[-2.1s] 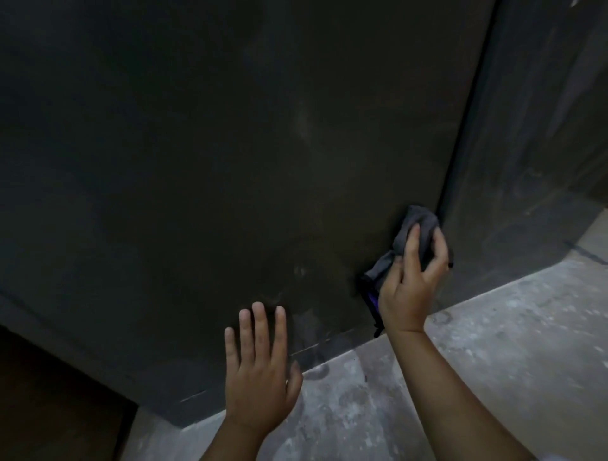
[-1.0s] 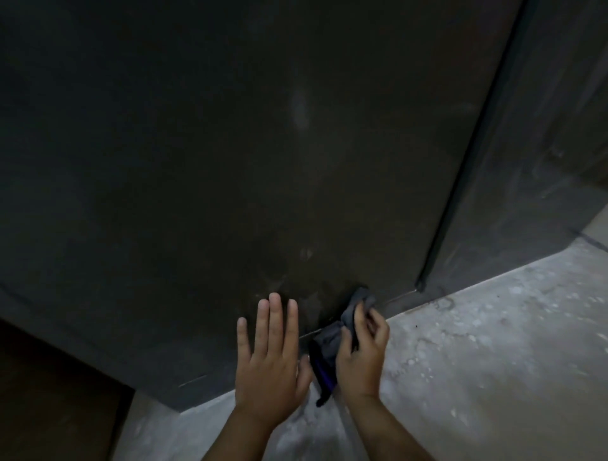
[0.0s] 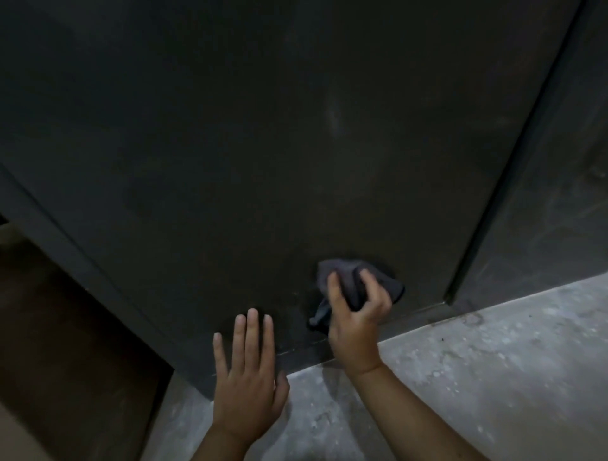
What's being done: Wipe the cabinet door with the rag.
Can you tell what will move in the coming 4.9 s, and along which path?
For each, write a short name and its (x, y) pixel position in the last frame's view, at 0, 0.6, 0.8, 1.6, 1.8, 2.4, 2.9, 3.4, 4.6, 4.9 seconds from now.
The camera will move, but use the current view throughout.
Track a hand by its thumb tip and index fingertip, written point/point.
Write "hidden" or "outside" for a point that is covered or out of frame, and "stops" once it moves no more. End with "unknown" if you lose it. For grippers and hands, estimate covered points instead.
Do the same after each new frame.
gray and purple rag: (354, 288) (330, 287) (294, 345) (356, 350) (383, 325) (269, 312) (240, 334) (245, 357) (360, 69) (331, 198)
left hand: (282, 370)/(265, 311) (251, 371)/(234, 314) (243, 374)/(223, 318) (245, 382)/(215, 327) (255, 389)/(229, 331) (223, 384)/(182, 333) (200, 401)/(164, 356) (198, 416)/(174, 371) (231, 304)/(194, 237) (247, 256)/(197, 170)
right hand: (315, 295)/(343, 269) (299, 273)/(312, 266) (277, 361)/(260, 346) (336, 365)/(325, 352) (361, 321)/(371, 320) (225, 331)/(226, 323) (223, 337)/(198, 326) (224, 369)/(204, 360) (336, 58)/outside (329, 215)/(282, 187)

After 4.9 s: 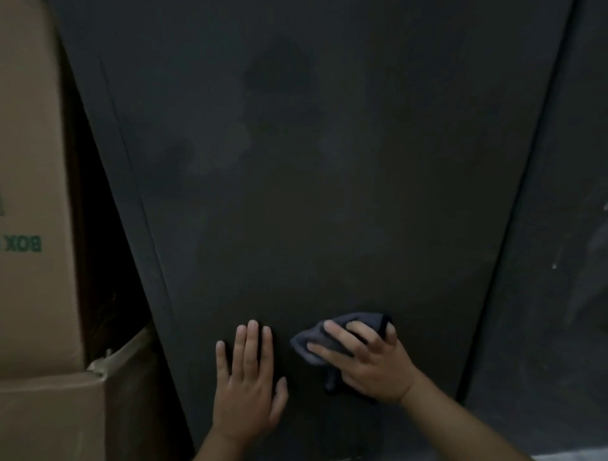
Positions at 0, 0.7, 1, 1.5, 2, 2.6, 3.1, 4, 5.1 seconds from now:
gray and purple rag: (344, 344) (439, 224) (468, 165) (439, 202) (449, 75) (412, 32) (346, 33) (248, 239) (359, 203)
left hand: (282, 377)/(266, 322) (367, 268)/(356, 201) (361, 270)/(352, 205) (349, 251)/(334, 189) (297, 233)/(276, 168) (264, 229)/(238, 164) (235, 228)/(203, 163) (230, 293)/(195, 246) (386, 233)/(382, 167)
right hand: (342, 354)/(313, 334) (404, 245)/(400, 206) (445, 165)/(433, 129) (416, 211)/(398, 181) (409, 64)/(417, 11) (373, 9)/outside (308, 5)/outside (252, 254)/(213, 213) (454, 160)/(472, 112)

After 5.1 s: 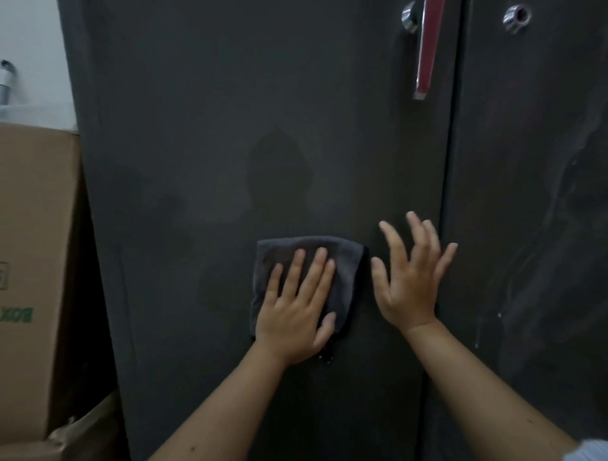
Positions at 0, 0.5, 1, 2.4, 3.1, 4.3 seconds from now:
gray and purple rag: (306, 285) (377, 284) (408, 260) (473, 105) (474, 105) (478, 105)
left hand: (329, 311)/(323, 257) (400, 307)/(398, 260) (429, 278)/(427, 231) (503, 121)/(503, 66) (506, 130)/(501, 68) (506, 132)/(502, 57)
right hand: (375, 255)/(387, 221) (440, 283)/(442, 242) (472, 269)/(469, 231) (537, 73)/(537, 63) (527, 85)/(534, 65) (540, 73)/(526, 64)

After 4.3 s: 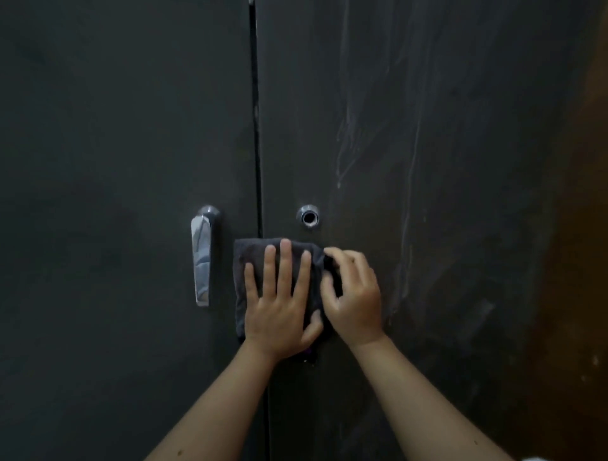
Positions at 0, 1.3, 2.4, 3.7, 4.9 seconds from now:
gray and purple rag: (283, 287) outside outside outside outside
left hand: (316, 305)/(301, 246) outside outside outside outside
right hand: (330, 268)/(328, 249) outside outside outside outside

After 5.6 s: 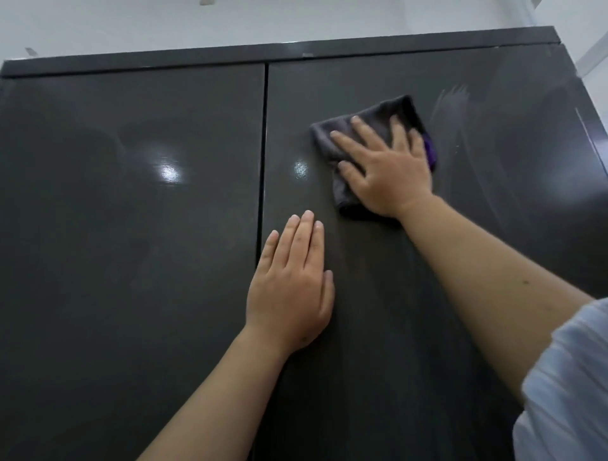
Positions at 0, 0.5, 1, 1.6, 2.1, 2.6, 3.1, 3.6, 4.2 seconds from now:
gray and purple rag: (375, 155) (441, 193) (553, 222) (548, 176) (423, 131) (491, 110) (393, 125) (336, 131) (324, 112)
left hand: (326, 269)/(311, 228) (340, 261)/(317, 213) (432, 288)/(398, 242) (420, 238)/(397, 193) (402, 220)/(378, 188) (349, 211)/(318, 167) (345, 217)/(311, 173) (343, 217)/(311, 175) (342, 226)/(313, 189)
right hand: (340, 162)/(335, 128) (388, 197)/(399, 158) (500, 219)/(510, 181) (502, 168)/(509, 136) (385, 127)/(384, 97) (447, 98)/(454, 76) (361, 122)/(358, 94) (303, 139)/(290, 114) (287, 118)/(275, 95)

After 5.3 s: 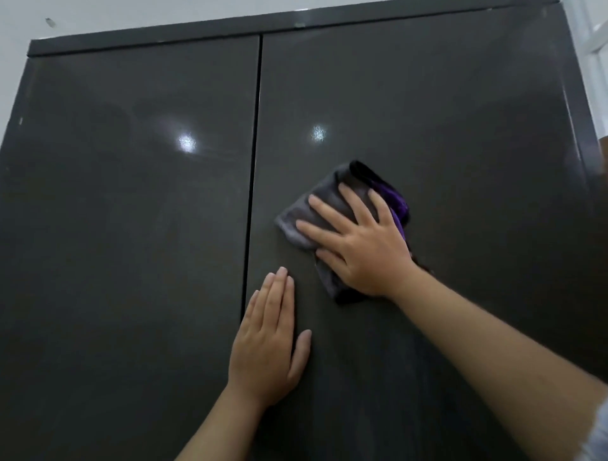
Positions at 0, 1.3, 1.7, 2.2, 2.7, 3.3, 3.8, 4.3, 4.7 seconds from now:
gray and purple rag: (347, 228) (519, 247) (548, 343) (571, 242) (560, 321) (552, 291) (548, 264) (431, 406) (407, 374)
left hand: (306, 325)/(285, 279) (392, 318)/(369, 273) (443, 309)/(427, 265) (460, 296)/(444, 255) (460, 298)/(442, 256) (457, 299)/(441, 256) (418, 299)/(403, 257) (327, 338)/(314, 294) (311, 351)/(300, 300)
right hand: (318, 248)/(301, 219) (481, 255)/(472, 222) (510, 355)/(492, 314) (526, 243)/(523, 206) (523, 333)/(508, 293) (512, 298)/(504, 258) (502, 261)/(499, 230) (403, 415)/(380, 381) (366, 391)/(354, 351)

